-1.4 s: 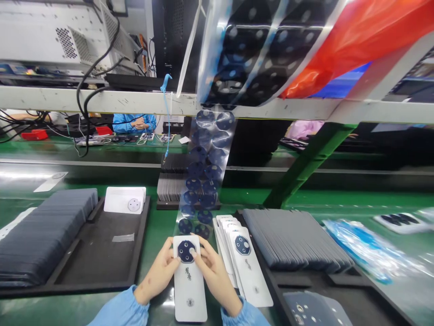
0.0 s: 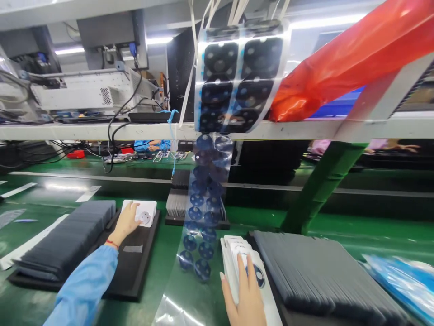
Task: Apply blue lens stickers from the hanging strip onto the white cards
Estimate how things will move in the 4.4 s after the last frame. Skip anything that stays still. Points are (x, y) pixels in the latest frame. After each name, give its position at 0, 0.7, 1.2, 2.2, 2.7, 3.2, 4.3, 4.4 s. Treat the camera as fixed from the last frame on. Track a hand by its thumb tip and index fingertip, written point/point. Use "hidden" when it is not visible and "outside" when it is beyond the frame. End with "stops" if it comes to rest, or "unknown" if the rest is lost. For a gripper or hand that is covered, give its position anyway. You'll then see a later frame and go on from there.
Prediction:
white phone-back card: (137, 214) (141, 206) (182, 272) (175, 258) (181, 267) stops
round blue lens sticker: hidden (201, 264) (206, 266) (191, 252) (185, 252) stops
clear strip of blue lens stickers: (205, 208) (208, 205) (212, 200) (207, 188) stops
left hand: (140, 222)/(141, 208) (145, 205)/(140, 206) (190, 261)/(191, 260) (175, 246)/(179, 242) (177, 254)/(185, 252) (178, 257)/(187, 258) stops
right hand: (227, 277)/(240, 254) (204, 272)/(201, 256) (205, 270)/(206, 253) (194, 248)/(201, 249) (187, 248)/(194, 254) stops

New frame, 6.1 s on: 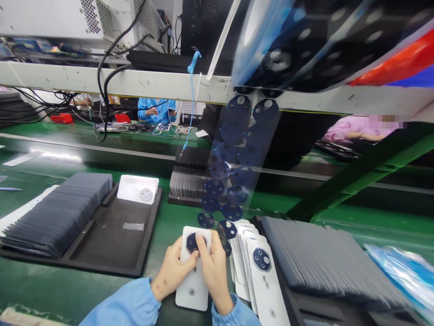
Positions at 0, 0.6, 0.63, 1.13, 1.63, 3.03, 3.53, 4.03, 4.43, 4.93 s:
white phone-back card: (194, 268) (200, 272) (202, 273) (223, 291) (248, 292) (267, 280) stops
white phone-back card: (137, 189) (137, 189) (137, 189) (137, 189) (137, 189) (182, 262) (179, 258) (183, 249) (192, 264) (195, 266)
round blue lens sticker: (196, 243) (200, 247) (202, 248) (217, 261) (243, 273) (263, 260) stops
round blue lens sticker: hidden hidden hidden hidden hidden hidden hidden (213, 248) (198, 241) (199, 243)
clear strip of blue lens stickers: (234, 168) (234, 168) (234, 168) (234, 168) (246, 187) (239, 178) (232, 177) (237, 163) stops
left hand: (198, 251)/(198, 243) (197, 253)/(201, 240) (198, 256)/(202, 241) (215, 276)/(213, 251) (204, 266)/(207, 257) (190, 245)/(195, 247) (187, 238)/(192, 240) (181, 233)/(183, 231) (192, 245)/(188, 238) (191, 247)/(189, 238)
right hand: (198, 233)/(199, 239) (202, 245)/(202, 241) (204, 245)/(203, 242) (240, 273)/(230, 248) (234, 293)/(261, 267) (202, 259)/(194, 235) (200, 260)/(190, 263) (212, 238)/(219, 227) (199, 236)/(203, 234) (202, 237)/(209, 229)

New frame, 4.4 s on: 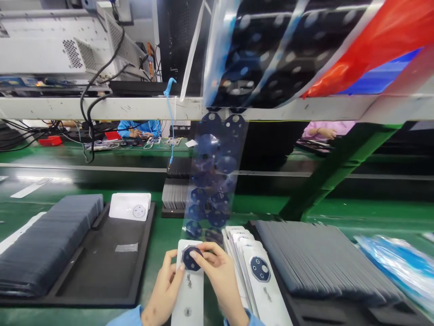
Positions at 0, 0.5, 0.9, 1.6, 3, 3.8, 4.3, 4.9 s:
white phone-back card: (189, 283) (192, 285) (191, 285) (190, 289) (188, 294) (263, 294) (271, 289) (269, 294)
white phone-back card: (129, 207) (129, 207) (129, 207) (129, 207) (129, 207) (129, 207) (129, 208) (139, 224)
round blue lens sticker: (192, 258) (194, 259) (193, 258) (189, 261) (189, 265) (253, 269) (263, 271) (262, 271)
left hand: (186, 263)/(184, 255) (186, 265)/(184, 255) (186, 264)/(184, 255) (185, 260)/(182, 263) (183, 262)/(179, 266) (177, 262)/(174, 251) (134, 217)/(134, 199) (140, 210)/(147, 212)
right hand: (193, 253)/(197, 250) (195, 252)/(203, 242) (194, 252)/(203, 243) (190, 259)/(190, 252) (184, 271)/(191, 249) (242, 298)/(244, 275) (254, 296)/(261, 274) (238, 284)/(240, 262)

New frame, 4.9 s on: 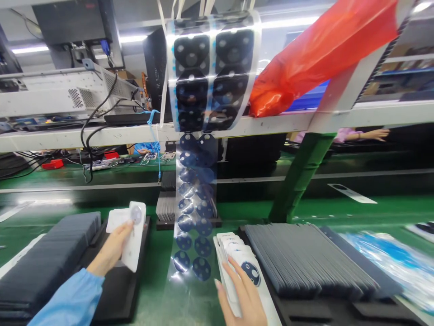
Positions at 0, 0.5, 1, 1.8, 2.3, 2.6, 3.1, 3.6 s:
white phone-back card: (134, 235) (167, 276) (165, 279) (161, 257) (182, 285) (182, 287) (182, 287) (180, 290)
clear strip of blue lens stickers: (195, 205) (196, 193) (194, 191) (192, 186) stops
left hand: (134, 222)/(142, 224) (169, 254)/(179, 249) (166, 259)/(177, 253) (159, 245)/(163, 241) (180, 269)/(185, 264) (180, 271)/(185, 263) (180, 271)/(184, 263) (177, 268)/(181, 273)
right hand: (222, 284)/(222, 263) (187, 258)/(179, 254) (184, 260)/(175, 248) (187, 258)/(192, 257) (186, 260)/(191, 264) (186, 260)/(191, 266) (185, 261)/(190, 266) (182, 263)/(185, 267)

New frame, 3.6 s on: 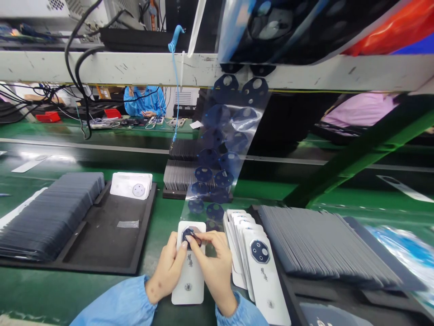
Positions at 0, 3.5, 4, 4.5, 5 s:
white phone-back card: (189, 263) (265, 270) stops
white phone-back card: (130, 186) (134, 220) (189, 274) (185, 266) (179, 235)
round blue lens sticker: (191, 238) (260, 252) stops
round blue lens sticker: hidden (219, 252) (222, 256) (230, 269) (234, 277)
clear strip of blue lens stickers: (224, 151) (224, 151) (232, 164) (227, 173) (221, 151)
left hand: (186, 241)/(189, 244) (136, 202)/(137, 203) (198, 250)/(194, 257) (192, 238)/(188, 249) (167, 223)/(169, 230)
right hand: (192, 237)/(195, 240) (228, 280)/(246, 252) (221, 257)/(222, 236) (236, 268)/(215, 261) (241, 278)/(250, 264)

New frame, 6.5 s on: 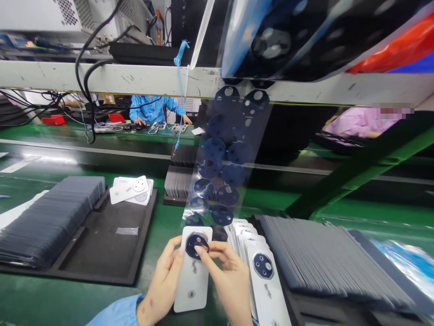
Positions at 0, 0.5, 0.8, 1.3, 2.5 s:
left hand: (186, 248)/(188, 240) (186, 247)/(189, 240) (185, 249)/(189, 241) (187, 251)/(189, 248) (183, 250)/(187, 249)
right hand: (198, 248)/(204, 250) (198, 250)/(204, 251) (198, 250)/(205, 251) (196, 249)/(200, 251) (196, 257)/(211, 243)

